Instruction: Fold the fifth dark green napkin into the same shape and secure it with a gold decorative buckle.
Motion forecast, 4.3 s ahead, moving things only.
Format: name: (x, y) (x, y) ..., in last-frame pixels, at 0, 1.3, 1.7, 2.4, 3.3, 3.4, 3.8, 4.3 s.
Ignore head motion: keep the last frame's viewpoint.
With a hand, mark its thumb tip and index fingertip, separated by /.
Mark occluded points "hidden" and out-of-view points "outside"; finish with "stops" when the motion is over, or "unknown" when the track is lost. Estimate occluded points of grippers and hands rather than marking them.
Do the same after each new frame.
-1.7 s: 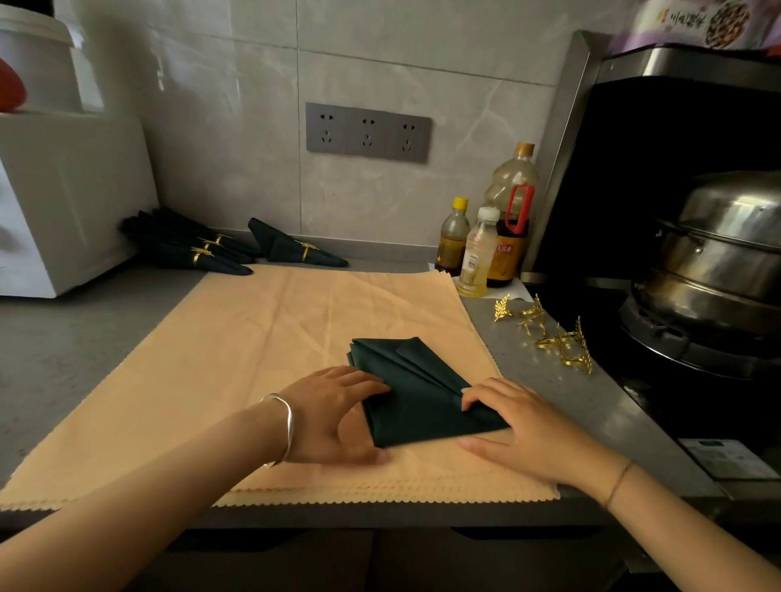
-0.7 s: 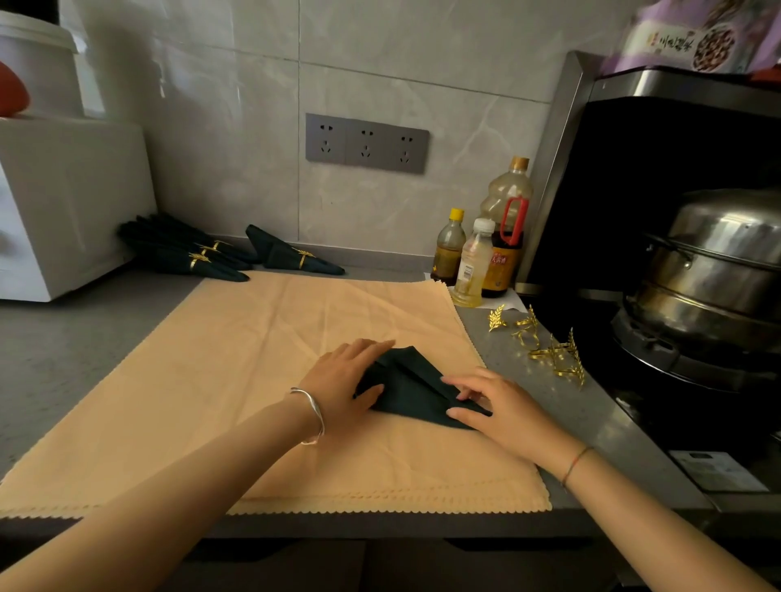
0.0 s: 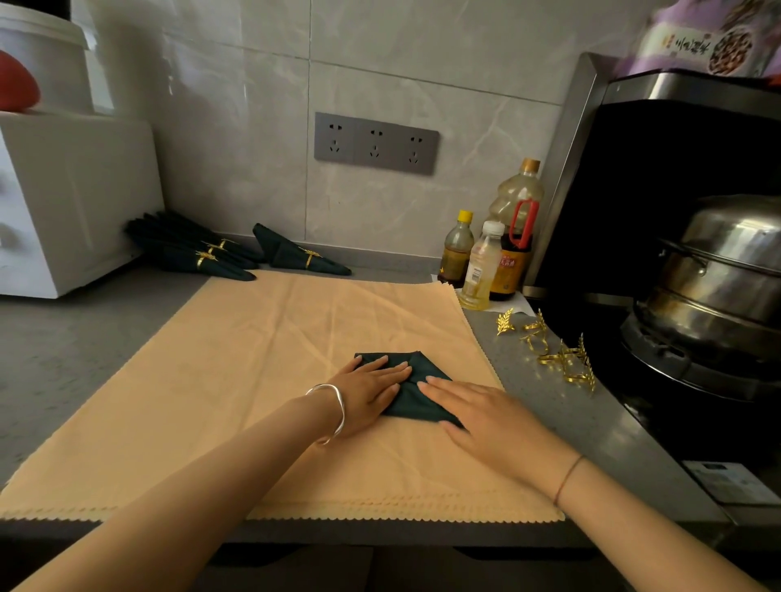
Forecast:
dark green cloth napkin: (412, 388) (406, 411) (409, 415) (408, 395) (421, 402) (426, 402) (473, 390) (468, 378)
left hand: (395, 383)/(412, 363) (388, 451)/(399, 384) (392, 451)/(404, 390) (392, 381)/(354, 381) (427, 418)/(433, 373) (435, 424)/(441, 374) (460, 380)/(473, 359) (463, 369)/(470, 351)
right hand: (433, 411)/(414, 367) (402, 407)/(402, 415) (438, 390)/(431, 385) (436, 415)/(436, 399) (431, 407)/(453, 395) (436, 404)/(463, 397) (544, 373)/(553, 375) (568, 377)/(582, 375)

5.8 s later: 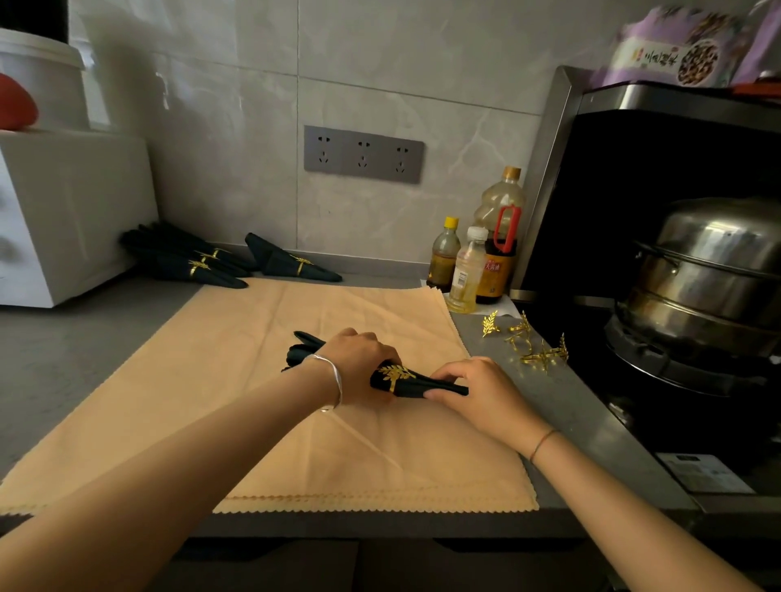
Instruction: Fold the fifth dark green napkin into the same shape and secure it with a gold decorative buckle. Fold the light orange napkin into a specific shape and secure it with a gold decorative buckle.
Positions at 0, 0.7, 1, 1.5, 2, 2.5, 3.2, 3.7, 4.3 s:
dark green cloth napkin: (383, 376) (332, 346) (312, 268) (282, 264) stops
gold leaf napkin buckle: (394, 375) (367, 345) (341, 271) (299, 263) stops
light orange cloth napkin: (290, 376) (290, 376) (290, 376) (290, 376) (290, 376) (290, 376) (290, 376) (312, 367) (322, 376)
left hand: (400, 380)/(403, 359) (304, 304)/(315, 277) (228, 278)/(216, 257) (240, 282)/(230, 267) (290, 310)/(275, 293) (332, 454)/(337, 388) (303, 509)/(332, 426) (300, 507)/(322, 430) (206, 402)/(197, 419)
right hand: (423, 391)/(420, 385) (351, 363)/(351, 337) (325, 283)/(334, 267) (286, 270)/(296, 262) (312, 296)/(321, 281) (364, 446)/(359, 397) (371, 494)/(358, 454) (383, 492)/(373, 466) (407, 420)/(401, 432)

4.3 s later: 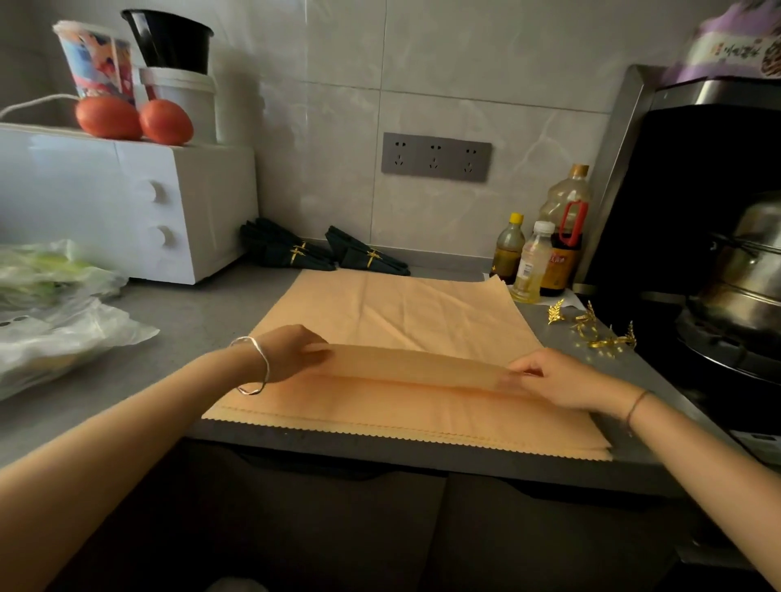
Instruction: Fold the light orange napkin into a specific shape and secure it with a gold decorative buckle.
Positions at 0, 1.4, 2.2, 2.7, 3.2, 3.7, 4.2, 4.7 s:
light orange cloth napkin: (400, 352) (406, 385) (410, 356) (407, 358) (405, 354) (399, 366) (407, 372) (409, 368)
left hand: (330, 353)/(320, 368) (325, 291)/(323, 290) (392, 353)/(383, 327) (363, 347)/(337, 318) (326, 333)/(304, 312) (325, 331)/(305, 310) (320, 324)/(286, 296) (325, 337)/(329, 314)
right hand: (492, 378)/(485, 389) (470, 311)/(473, 316) (398, 339)/(390, 316) (458, 351)/(458, 331) (506, 351)/(520, 332) (386, 305)/(401, 298) (299, 294)/(297, 292) (366, 329)/(357, 330)

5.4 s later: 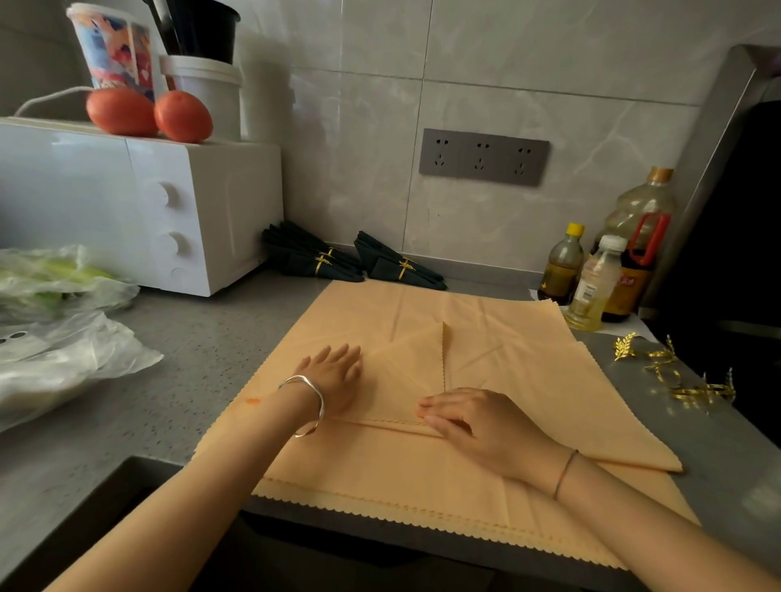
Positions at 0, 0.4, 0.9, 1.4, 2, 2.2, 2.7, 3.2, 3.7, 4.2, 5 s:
left hand: (359, 362)/(360, 342) (364, 371)/(366, 343) (364, 371)/(366, 343) (393, 372)/(378, 342) (428, 378)/(403, 343) (428, 378)/(413, 345) (449, 387)/(443, 354) (457, 398)/(456, 362) (463, 404)/(452, 364) (466, 409)/(453, 366) (478, 433)/(470, 392)
right hand: (425, 415)/(411, 409) (405, 354)/(390, 350) (406, 352)/(403, 330) (474, 341)/(483, 322) (526, 347)/(543, 340) (584, 352)/(587, 350) (481, 418)/(472, 404) (474, 433)/(463, 420) (458, 342)/(449, 326) (510, 401)/(499, 369) (566, 461)/(544, 422)

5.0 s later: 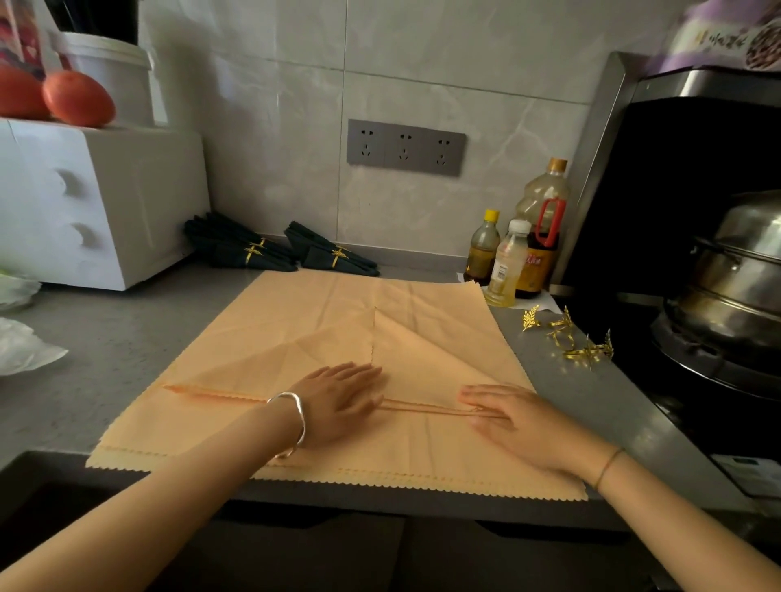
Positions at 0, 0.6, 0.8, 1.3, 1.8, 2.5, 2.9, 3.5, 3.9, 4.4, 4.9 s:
light orange cloth napkin: (372, 364) (369, 364) (366, 359) (352, 356) (351, 359) (352, 356) (353, 357) (349, 358) (373, 382) (380, 390) (398, 348)
left hand: (385, 397)/(387, 365) (369, 436)/(380, 384) (372, 439)/(379, 383) (371, 433)/(379, 390) (374, 433)/(383, 377) (388, 452)/(388, 382) (391, 451)/(387, 389) (340, 395)/(352, 369) (309, 369)/(346, 353) (316, 407)/(339, 391) (349, 357)/(342, 363)
right hand: (463, 415)/(450, 385) (502, 379)/(489, 379) (473, 305)/(472, 292) (382, 311)/(387, 303) (383, 316)/(389, 307) (401, 408)/(378, 379) (435, 365)/(424, 343) (356, 407)/(350, 405) (441, 401)/(429, 401) (446, 417)/(440, 415) (443, 400)/(441, 372)

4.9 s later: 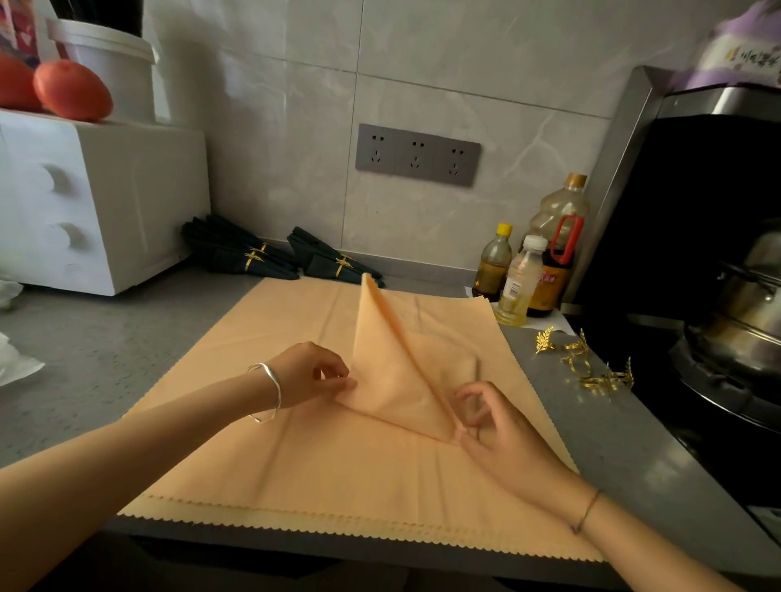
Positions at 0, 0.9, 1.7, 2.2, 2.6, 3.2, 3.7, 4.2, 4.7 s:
light orange cloth napkin: (406, 372) (419, 400) (426, 398) (421, 400) (420, 400) (426, 398) (413, 390) (412, 389) (408, 396)
left hand: (353, 380)/(345, 386) (371, 347)/(372, 330) (406, 406)/(395, 368) (414, 407)/(393, 366) (409, 406)/(421, 375) (404, 409)/(421, 377) (422, 413)/(424, 382) (415, 401)/(420, 378) (381, 345)/(375, 347)
right hand: (454, 433)/(453, 403) (468, 387)/(471, 371) (468, 366)/(467, 352) (430, 395)/(419, 363) (457, 365)/(451, 346) (491, 427)/(459, 406) (458, 388)/(463, 395) (452, 394)/(461, 393) (450, 393)/(459, 388)

